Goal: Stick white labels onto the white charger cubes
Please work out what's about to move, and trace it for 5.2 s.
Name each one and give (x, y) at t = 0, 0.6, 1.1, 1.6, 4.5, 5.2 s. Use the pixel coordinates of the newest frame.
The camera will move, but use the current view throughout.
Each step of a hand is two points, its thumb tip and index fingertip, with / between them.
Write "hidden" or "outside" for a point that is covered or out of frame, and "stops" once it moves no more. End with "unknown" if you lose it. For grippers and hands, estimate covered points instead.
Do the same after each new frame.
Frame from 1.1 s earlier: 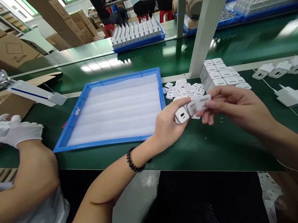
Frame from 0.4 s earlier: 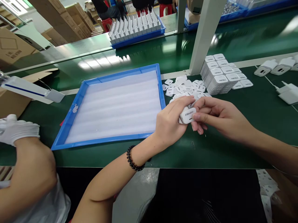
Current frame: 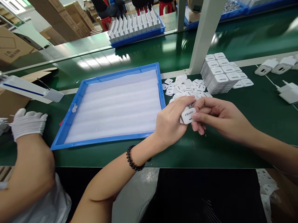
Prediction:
pair of white charger cubes: (187, 113) (188, 113) (190, 114) (192, 115) (137, 83) (137, 83)
white charger cube: hidden hidden hidden hidden (278, 88) (175, 101)
left hand: (194, 114)/(196, 102) (193, 115)/(194, 95) (192, 117)/(195, 101) (193, 116)/(198, 102) (187, 99)/(194, 76) (196, 105)/(184, 95)
right hand: (189, 115)/(197, 117) (189, 118)/(201, 118) (189, 120)/(205, 112) (189, 119)/(207, 111) (262, 70)/(262, 72) (193, 117)/(195, 110)

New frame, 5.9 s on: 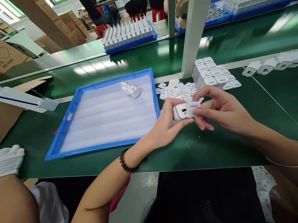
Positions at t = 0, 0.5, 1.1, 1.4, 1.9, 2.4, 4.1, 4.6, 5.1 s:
white charger cube: (182, 111) (184, 116) (184, 116) (185, 117) (187, 118) (179, 121) (120, 84) (128, 91) (124, 95)
white printed label: (193, 109) (190, 115) (190, 115) (189, 116) (189, 117) (179, 121) hidden hidden hidden
pair of white charger cubes: hidden hidden hidden hidden hidden hidden hidden (274, 90) (231, 107)
left hand: (192, 119)/(185, 106) (196, 124)/(192, 108) (197, 125)/(193, 112) (198, 127)/(194, 111) (197, 126)/(195, 112) (193, 126)/(190, 122) (129, 90)/(117, 78) (134, 92)/(130, 84) (182, 116)/(181, 96)
right hand: (193, 110)/(197, 106) (191, 115)/(194, 112) (190, 117)/(193, 110) (189, 118)/(197, 108) (186, 118)/(195, 110) (205, 81)/(201, 89) outside (276, 51)/(275, 52) (224, 105)/(233, 95)

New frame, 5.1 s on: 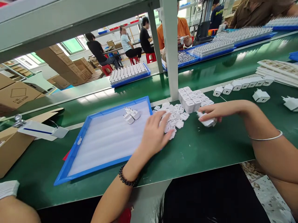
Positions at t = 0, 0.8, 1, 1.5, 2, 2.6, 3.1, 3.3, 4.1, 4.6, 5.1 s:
pair of white charger cubes: (207, 119) (188, 132) (183, 131) (180, 130) (171, 127) (160, 121) (163, 126) (164, 123) (171, 129) (171, 129) (174, 130)
white printed label: hidden hidden hidden hidden hidden (182, 122) (184, 114) (181, 119) (177, 125) stops
left hand: (173, 129)/(170, 115) (183, 138)/(187, 130) (183, 137)/(181, 131) (186, 138)/(181, 122) (180, 131)/(173, 125) (160, 120)/(165, 115) (170, 125)/(169, 119) (174, 129)/(168, 118) (180, 133)/(176, 122) (180, 132)/(176, 122) (180, 133)/(178, 124)
right hand: (202, 118)/(207, 111) (183, 127)/(179, 132) (183, 133)/(178, 131) (183, 134)/(181, 127) (179, 132)/(171, 114) (179, 125)/(182, 124) (182, 120)/(195, 116) (181, 125)/(187, 122) (179, 126)/(182, 126) (177, 126)/(182, 127) (177, 128)/(186, 127)

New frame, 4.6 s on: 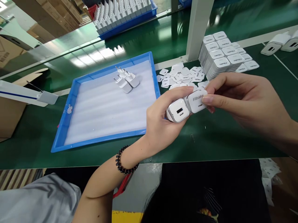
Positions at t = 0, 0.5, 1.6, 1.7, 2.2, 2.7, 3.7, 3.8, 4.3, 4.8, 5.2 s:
pair of white charger cubes: (187, 107) (189, 108) (194, 116) (196, 119) (188, 110) (162, 88) (183, 104) (182, 106) (184, 111) (185, 113) (186, 115)
white printed label: (197, 101) (199, 103) (204, 114) (208, 117) (199, 108) (171, 82) hidden hidden hidden hidden hidden
white printed label: hidden hidden hidden hidden hidden (196, 97) (197, 100) (192, 106) (189, 113) (189, 114) (191, 116)
left hand: (201, 112)/(199, 95) (200, 113)/(202, 98) (207, 124)/(210, 109) (210, 127)/(213, 112) (208, 125)/(203, 104) (179, 99)/(167, 83) (191, 108)/(190, 94) (192, 109)/(192, 96) (189, 113)/(197, 103) (191, 114)/(198, 106) (190, 115)/(199, 108)
right hand: (199, 103)/(209, 104) (198, 106)/(213, 105) (194, 111)/(197, 112) (197, 98)/(203, 112) (194, 98)/(192, 107) (195, 103)/(200, 95) (200, 103)/(205, 102) (196, 112)/(199, 110) (189, 114)/(191, 113) (190, 116)/(198, 118) (189, 120)/(205, 121)

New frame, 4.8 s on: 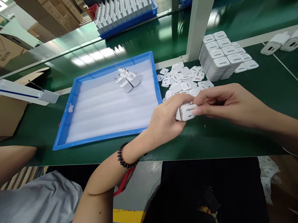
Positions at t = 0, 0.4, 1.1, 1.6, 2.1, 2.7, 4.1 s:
pair of white charger cubes: (184, 111) (186, 113) (187, 114) (188, 115) (188, 115) (188, 115) (201, 119)
white printed label: (189, 112) (190, 115) (191, 115) (191, 116) (191, 115) (190, 114) (193, 119)
left hand: (190, 112)/(197, 105) (190, 113)/(199, 106) (189, 114)/(199, 107) (188, 114)/(199, 108) (186, 114)/(199, 109) (194, 116)/(198, 109) (209, 127)/(208, 115)
right hand: (189, 114)/(197, 116) (189, 118)/(204, 119) (187, 117)/(205, 120) (187, 117)/(206, 121) (185, 114)/(205, 120) (193, 113)/(209, 118) (193, 111)/(181, 107)

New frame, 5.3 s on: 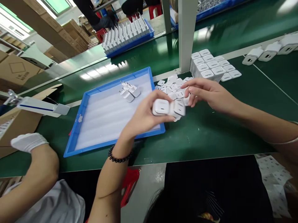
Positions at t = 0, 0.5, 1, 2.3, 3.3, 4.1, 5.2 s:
pair of white charger cubes: (169, 108) (128, 92) (126, 99) (127, 104) stops
pair of white charger cubes: hidden hidden outside (175, 98) (174, 103) (182, 109) (183, 111)
white printed label: hidden hidden hidden hidden (194, 96) (187, 103) (188, 107)
left hand: (174, 120)/(169, 104) (135, 107)/(131, 101) (128, 100)/(124, 97) (180, 104)/(176, 93) (185, 108)/(178, 96) (190, 115)/(187, 99) (193, 118)/(188, 101)
right hand: (187, 92)/(181, 92) (188, 96)/(183, 100) (250, 42)/(242, 38) (184, 96)/(180, 90) (193, 101)/(191, 98) (188, 105)/(185, 101) (188, 108)/(192, 102)

